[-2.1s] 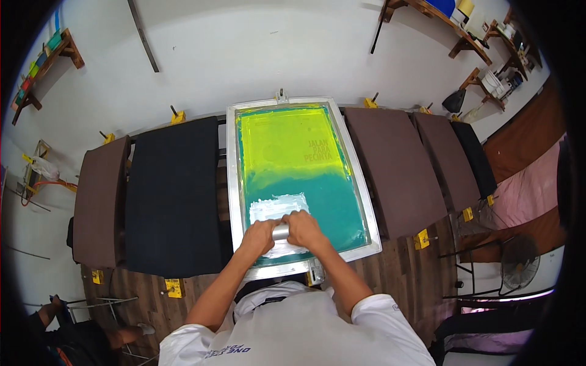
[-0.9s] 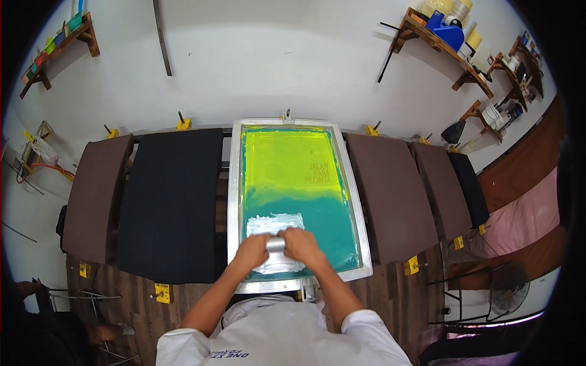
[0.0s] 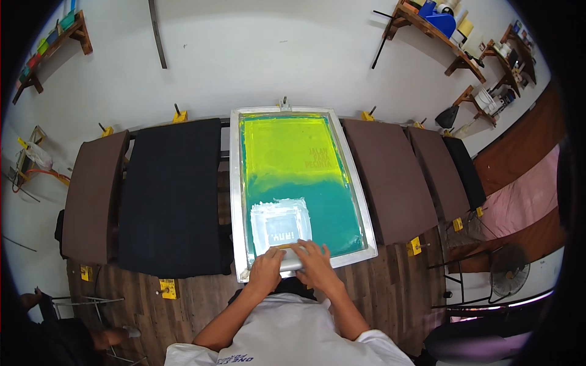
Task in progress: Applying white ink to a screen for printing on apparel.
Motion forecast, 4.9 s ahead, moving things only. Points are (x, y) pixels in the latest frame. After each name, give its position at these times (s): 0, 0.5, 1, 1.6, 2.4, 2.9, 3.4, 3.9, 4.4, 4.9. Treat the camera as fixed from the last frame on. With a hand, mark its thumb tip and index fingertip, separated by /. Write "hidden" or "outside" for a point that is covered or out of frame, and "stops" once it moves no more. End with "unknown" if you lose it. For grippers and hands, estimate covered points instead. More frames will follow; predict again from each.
right hand: (302, 270)/(297, 247) (323, 279)/(318, 283) (321, 277)/(326, 281) (319, 275)/(322, 281) (321, 275)/(324, 281) (320, 275)/(324, 281) (321, 274)/(324, 281) (321, 273)/(322, 278) (319, 285)/(328, 280) (295, 259)/(290, 251)

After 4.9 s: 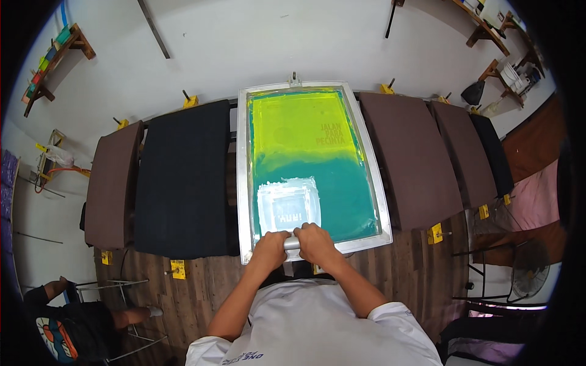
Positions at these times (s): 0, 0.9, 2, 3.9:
metal-handled squeegee: (292, 242) (293, 226) (290, 229) (286, 215)
left hand: (280, 248)/(288, 236) (279, 230)/(288, 219) (276, 238)/(285, 221) (268, 225)/(277, 210)
right hand: (304, 243)/(299, 234) (306, 230)/(298, 219) (302, 236)/(295, 222) unknown

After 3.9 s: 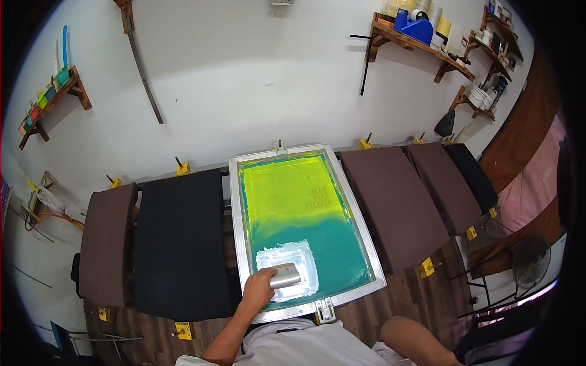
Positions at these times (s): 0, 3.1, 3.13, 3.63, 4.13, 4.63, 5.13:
metal-handled squeegee: (281, 275) (280, 275) (281, 274) (283, 273) (280, 276) (295, 283) (302, 300)
left hand: (266, 287)/(273, 272) (273, 280)/(279, 269) (273, 280)/(280, 268) (273, 279)/(280, 268) (271, 282)/(276, 270) (285, 288)/(292, 275) (289, 309)/(295, 293)

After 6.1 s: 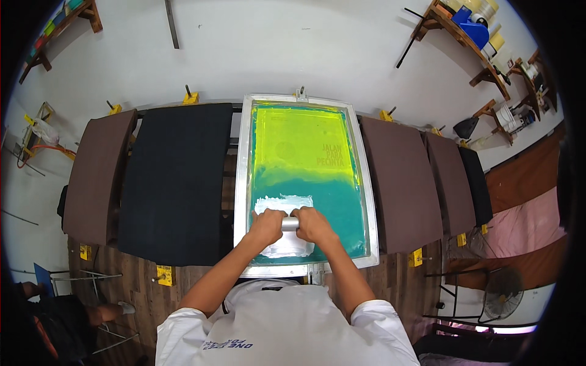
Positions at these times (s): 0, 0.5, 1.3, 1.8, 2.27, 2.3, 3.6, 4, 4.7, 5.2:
metal-handled squeegee: (289, 223) (291, 264) (291, 245) (291, 236) (289, 263) (288, 263) (288, 259) (286, 237) (288, 238) (286, 249)
left hand: (275, 229)/(285, 220) (275, 266)/(285, 251) (277, 249)/(284, 238) (275, 242)/(286, 234) (275, 271)/(285, 255) (275, 270)/(285, 256) (273, 267)/(285, 251) (270, 249)/(284, 230) (271, 254)/(284, 235) (270, 263)/(284, 244)
right hand: (301, 229)/(294, 220) (303, 266)/(293, 251) (302, 253)/(294, 237) (301, 241)/(296, 234) (302, 273)/(294, 257) (302, 271)/(294, 257) (301, 270)/(294, 254) (299, 247)/(291, 229) (300, 253)/(290, 235) (300, 263)/(290, 242)

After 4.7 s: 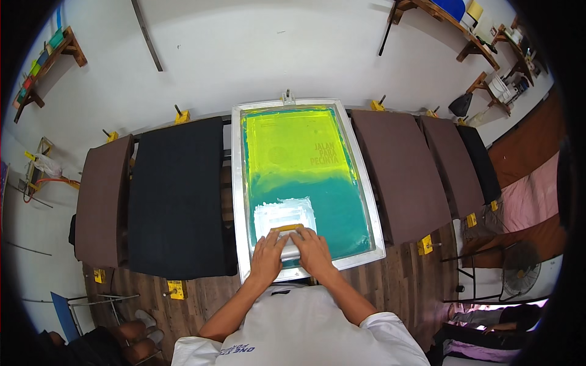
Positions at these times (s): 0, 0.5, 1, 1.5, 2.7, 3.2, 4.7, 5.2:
metal-handled squeegee: (290, 242) (290, 252) (290, 254) (291, 266) (292, 268) (286, 221) (289, 237) (292, 260)
left hand: (276, 259)/(286, 238) (276, 267)/(287, 247) (274, 271)/(287, 250) (277, 280)/(288, 260) (276, 284)/(289, 263) (270, 228)/(283, 215) (274, 241)/(284, 228) (275, 266)/(287, 250)
right hand: (304, 255)/(293, 238) (305, 264)/(294, 245) (305, 267)/(293, 249) (305, 273)/(295, 259) (306, 276)/(295, 260) (298, 223)/(292, 216) (302, 238)/(294, 229) (307, 266)/(296, 252)

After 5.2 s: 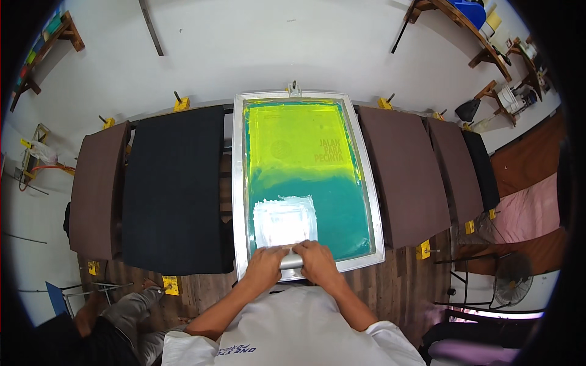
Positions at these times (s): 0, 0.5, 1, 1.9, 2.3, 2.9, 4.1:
metal-handled squeegee: (291, 259) (272, 214) (281, 265) (294, 258) (287, 250) (289, 237) (290, 249)
left hand: (274, 265)/(287, 250) (255, 222)/(269, 207) (265, 274)/(276, 256) (276, 264)/(288, 255) (270, 263)/(282, 246) (273, 252)/(284, 233) (273, 259)/(284, 240)
right hand: (307, 266)/(296, 251) (286, 217)/(281, 207) (295, 267)/(287, 259) (308, 264)/(299, 254) (300, 261)/(292, 247) (303, 249)/(295, 234) (306, 256)/(295, 240)

